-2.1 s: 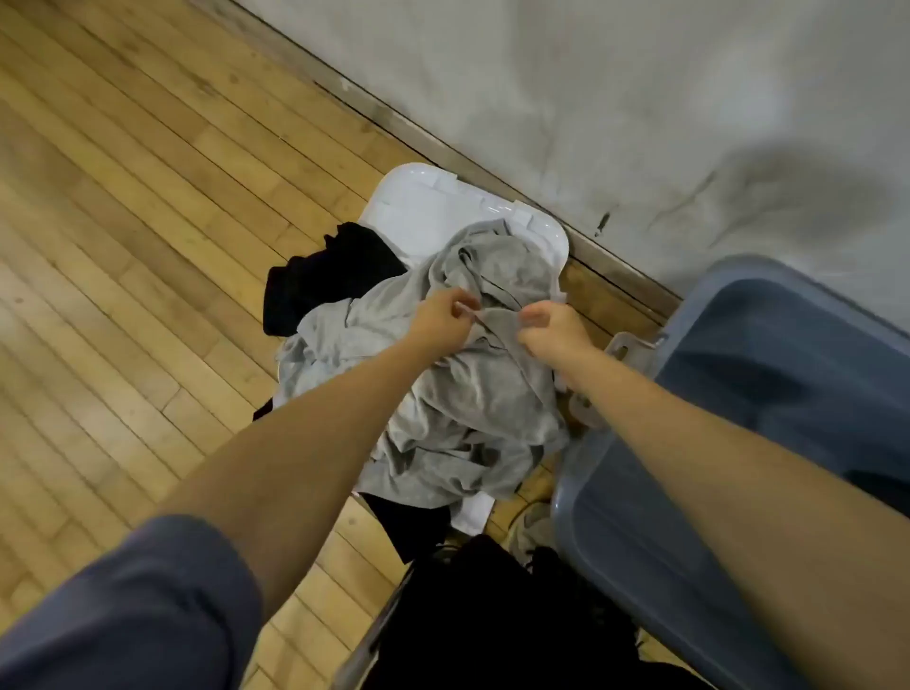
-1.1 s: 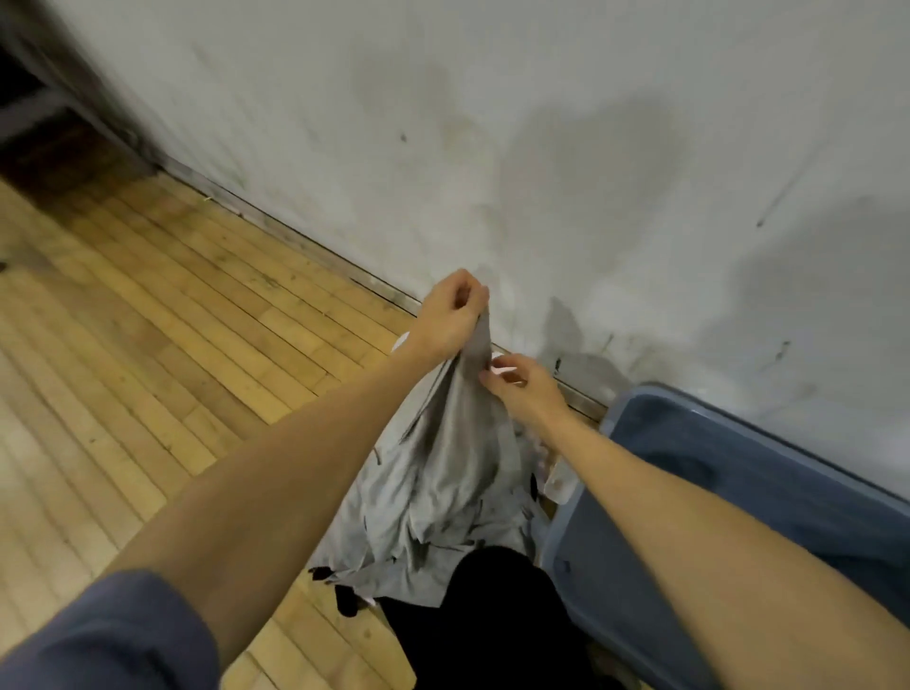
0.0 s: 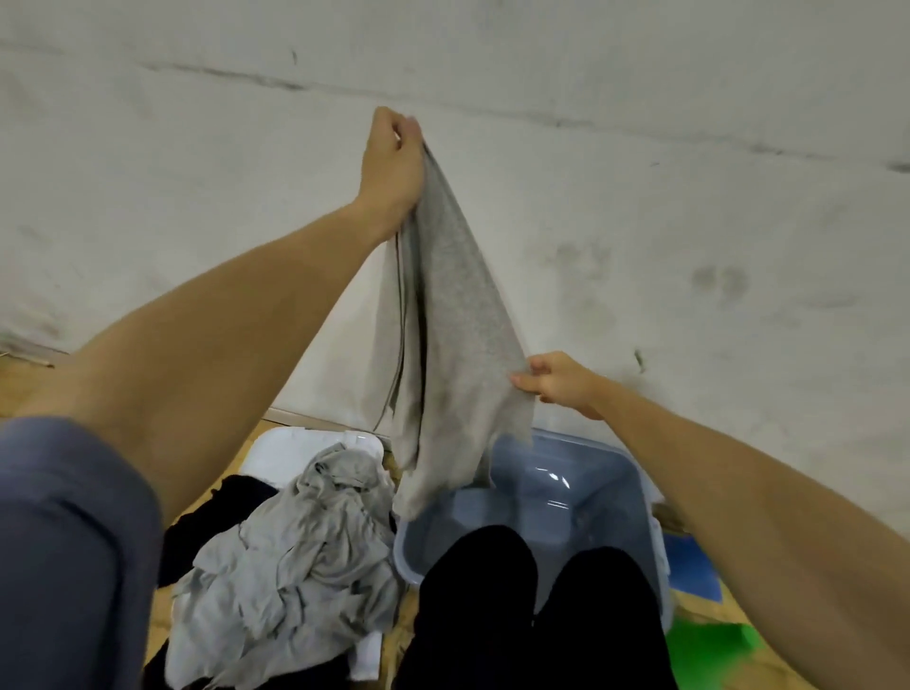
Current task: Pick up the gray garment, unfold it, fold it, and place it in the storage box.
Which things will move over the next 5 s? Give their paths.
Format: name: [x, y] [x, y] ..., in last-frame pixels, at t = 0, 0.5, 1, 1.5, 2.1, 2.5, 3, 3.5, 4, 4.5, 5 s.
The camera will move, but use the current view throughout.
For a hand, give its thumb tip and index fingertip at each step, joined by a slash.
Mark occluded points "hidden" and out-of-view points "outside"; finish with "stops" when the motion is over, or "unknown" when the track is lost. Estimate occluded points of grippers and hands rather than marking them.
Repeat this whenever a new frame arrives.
gray T-shirt: [448, 341] [571, 381] [643, 406] [614, 370] [614, 384] [614, 351] [606, 356] [564, 354] [546, 389] [540, 399] [542, 370]
left hand: [407, 125]/[409, 140] [513, 254]/[512, 251] [543, 465]/[554, 470] [532, 423]/[557, 465] [505, 362]/[515, 373] [483, 272]/[487, 270] [492, 241]/[481, 226] [429, 246]/[444, 236] [432, 281]/[447, 275] [436, 313]/[438, 316] [437, 282]/[413, 296]
right hand: [509, 377]/[511, 385] [609, 311]/[594, 318] [658, 287]/[642, 299] [671, 233]/[651, 244] [783, 264]/[758, 269] [821, 277]/[808, 292] [816, 283]/[803, 300] [752, 344]/[763, 320] [735, 353]/[745, 355] [721, 402]/[717, 393] [730, 363]/[732, 357]

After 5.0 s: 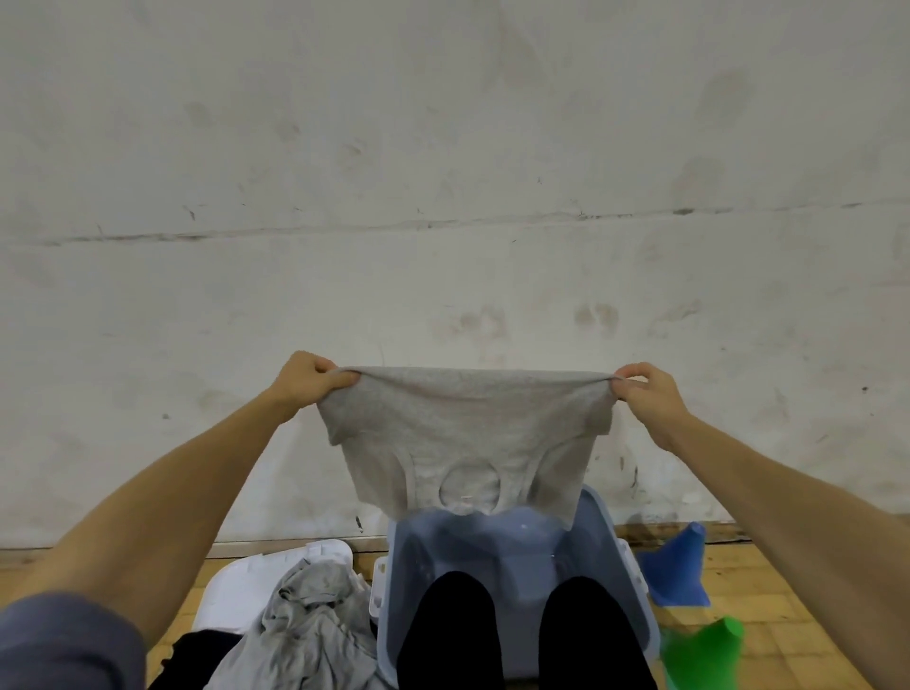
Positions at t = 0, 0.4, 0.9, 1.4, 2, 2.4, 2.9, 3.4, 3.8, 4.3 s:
gray T-shirt: [466, 430] [485, 439] [495, 477] [485, 483] [480, 509] [476, 497] [479, 509] [443, 464] [468, 449] [465, 459]
left hand: [357, 375]/[339, 393] [364, 399]/[358, 416] [368, 428]/[374, 446] [426, 421]/[418, 444] [446, 418]/[472, 449] [457, 418]/[485, 442] [456, 447]/[468, 446] [442, 392]/[446, 402] [393, 388]/[399, 400] [424, 379]/[407, 419]
right hand: [612, 383]/[613, 378] [629, 361]/[634, 383] [617, 395]/[617, 419] [543, 411]/[559, 430] [486, 423]/[483, 445] [497, 442]/[482, 439] [477, 459]/[487, 446] [482, 467]/[486, 434] [511, 397]/[521, 406] [520, 370]/[523, 391]

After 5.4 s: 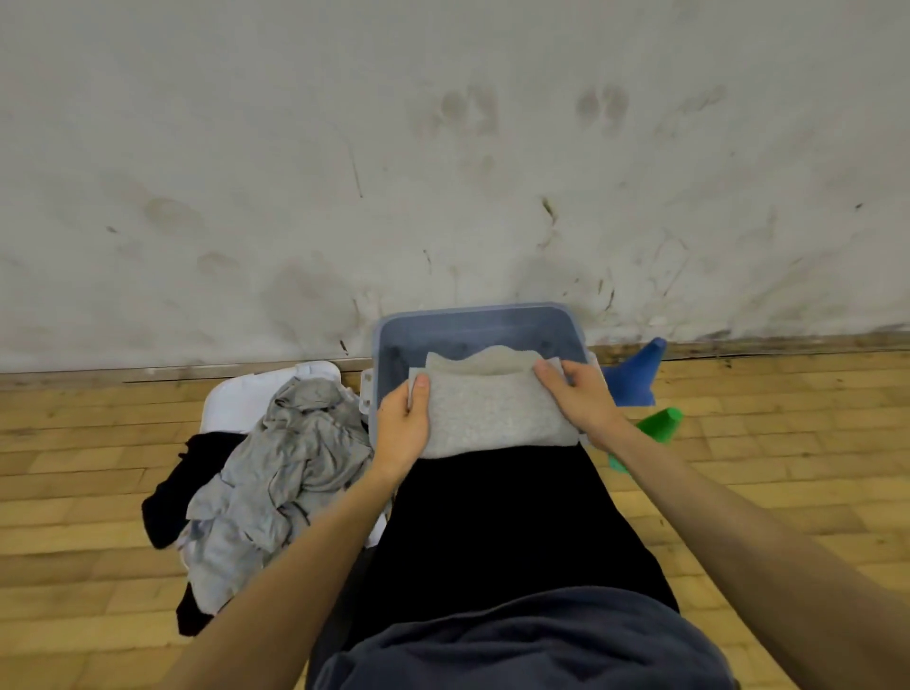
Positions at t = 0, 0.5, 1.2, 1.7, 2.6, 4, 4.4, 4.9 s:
gray T-shirt: [491, 408] [495, 413] [492, 412] [489, 395] [491, 418] [489, 301] [484, 365] [483, 400]
left hand: [421, 376]/[430, 407] [422, 387]/[420, 412] [429, 354]/[428, 387] [440, 343]/[442, 341] [447, 388]/[436, 375] [430, 284]/[441, 297] [446, 366]/[448, 355] [457, 402]/[456, 399]
right hand: [536, 361]/[550, 391] [569, 389]/[571, 409] [538, 357]/[539, 380] [532, 338]/[531, 334] [543, 376]/[550, 375] [546, 294]/[534, 302] [512, 380]/[547, 371] [492, 451]/[504, 449]

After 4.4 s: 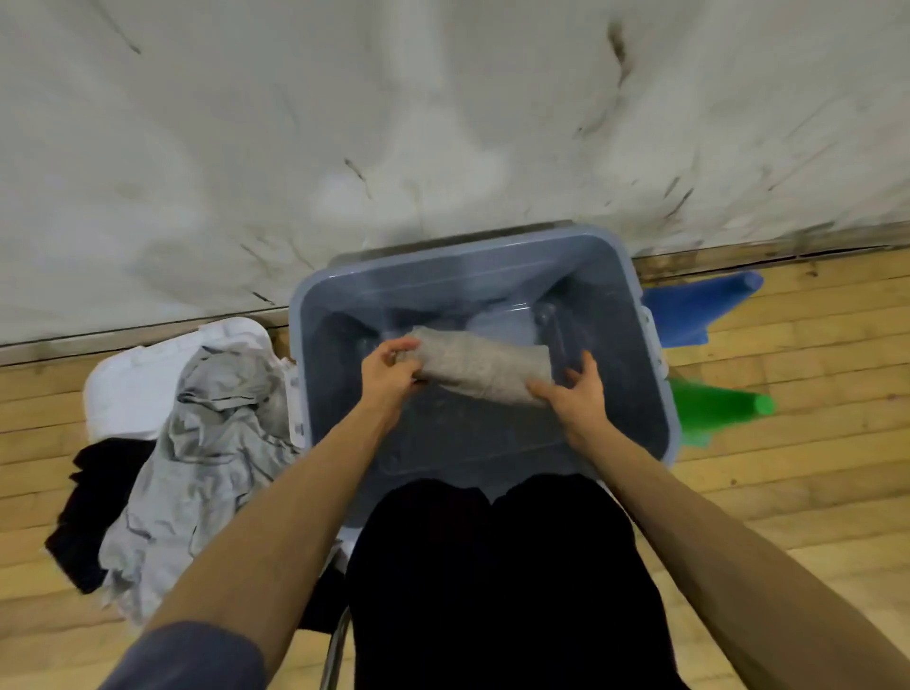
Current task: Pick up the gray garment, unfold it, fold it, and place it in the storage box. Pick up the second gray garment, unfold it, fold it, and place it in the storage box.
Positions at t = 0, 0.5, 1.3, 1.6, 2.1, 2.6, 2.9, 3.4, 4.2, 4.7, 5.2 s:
gray T-shirt: [481, 366] [477, 365] [490, 363] [515, 356] [537, 347] [522, 336] stops
gray garment: [206, 477] [206, 477] [206, 477] [206, 477] [206, 477] [206, 477] [206, 477] [206, 477] [238, 499] [171, 501] outside
left hand: [419, 366]/[420, 348] [440, 367]/[438, 365] [474, 369]/[466, 366] [494, 356]/[489, 353] [511, 345]/[514, 340] [477, 380]/[485, 382] [414, 367]/[430, 364] [148, 434]/[177, 417] [236, 491]/[198, 477] [127, 482]/[134, 480] outside
right hand: [527, 386]/[579, 354] [493, 437]/[508, 429] [522, 399]/[525, 400] [537, 391]/[543, 396] [559, 393]/[559, 393] [535, 406]/[534, 403] [473, 377]/[468, 374] [219, 406]/[211, 405] [231, 468]/[235, 466] [111, 421]/[100, 428] outside

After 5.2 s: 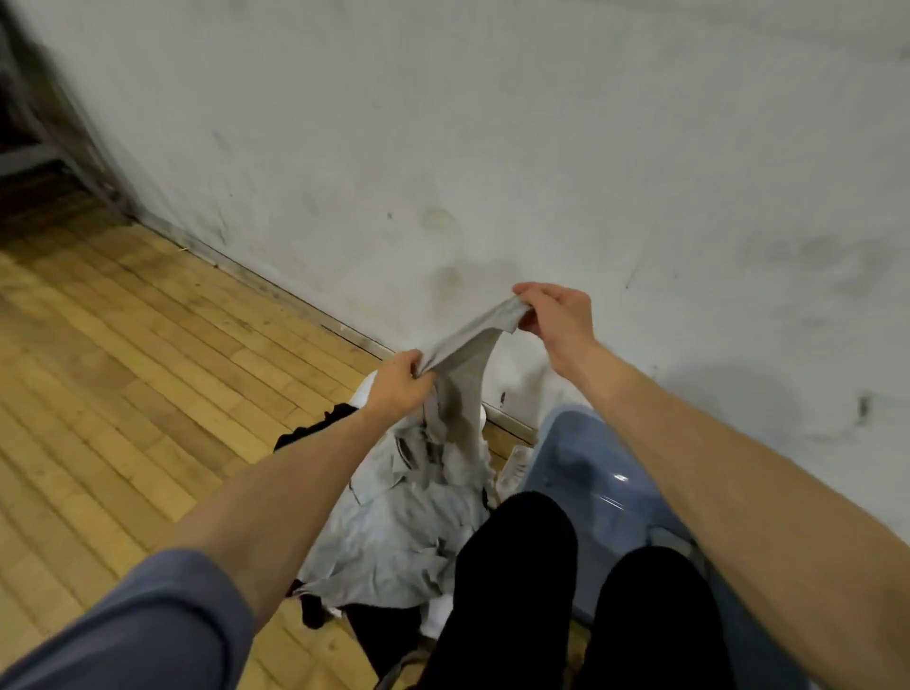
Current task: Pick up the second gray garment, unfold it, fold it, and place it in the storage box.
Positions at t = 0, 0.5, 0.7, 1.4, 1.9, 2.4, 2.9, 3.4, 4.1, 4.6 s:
gray garment: [455, 405] [501, 396] [523, 391] [536, 412] [551, 425] [607, 437] [633, 391] [661, 425] [676, 438] [689, 480]
left hand: [429, 374]/[416, 386] [527, 323]/[526, 339] [497, 249]/[524, 300] [457, 310]/[494, 344] [483, 389]/[474, 398] [476, 318]/[480, 322] [507, 265]/[513, 266] [512, 305]/[545, 307] [521, 325]/[525, 328] [616, 312]/[633, 318]
right hand: [522, 299]/[511, 293] [537, 368]/[536, 371] [601, 308]/[583, 312] [612, 392]/[589, 399] [750, 361]/[701, 366] [786, 391]/[771, 387] [873, 379]/[859, 371] outside outside outside

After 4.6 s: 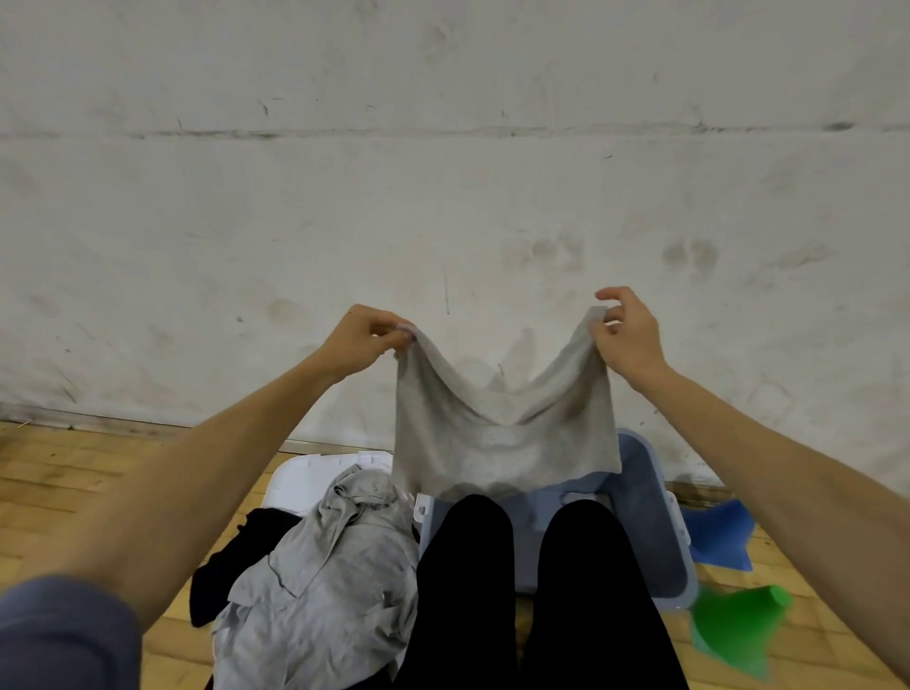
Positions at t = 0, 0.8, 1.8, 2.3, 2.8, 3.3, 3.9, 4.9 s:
gray garment: [502, 434] [464, 421] [440, 409] [460, 412] [476, 381] [506, 385] [543, 558] [512, 557]
left hand: [405, 336]/[416, 337] [477, 337]/[476, 330] [418, 323]/[417, 319] [389, 351]/[394, 356] [413, 308]/[410, 343] [457, 319]/[461, 345] [485, 529]/[475, 564] [447, 518]/[445, 530]
right hand: [597, 319]/[598, 299] [488, 338]/[491, 307] [507, 428]/[510, 420] [526, 351]/[524, 339] [540, 301]/[542, 312] [584, 303]/[580, 324] [648, 525]/[646, 554] [580, 515]/[587, 540]

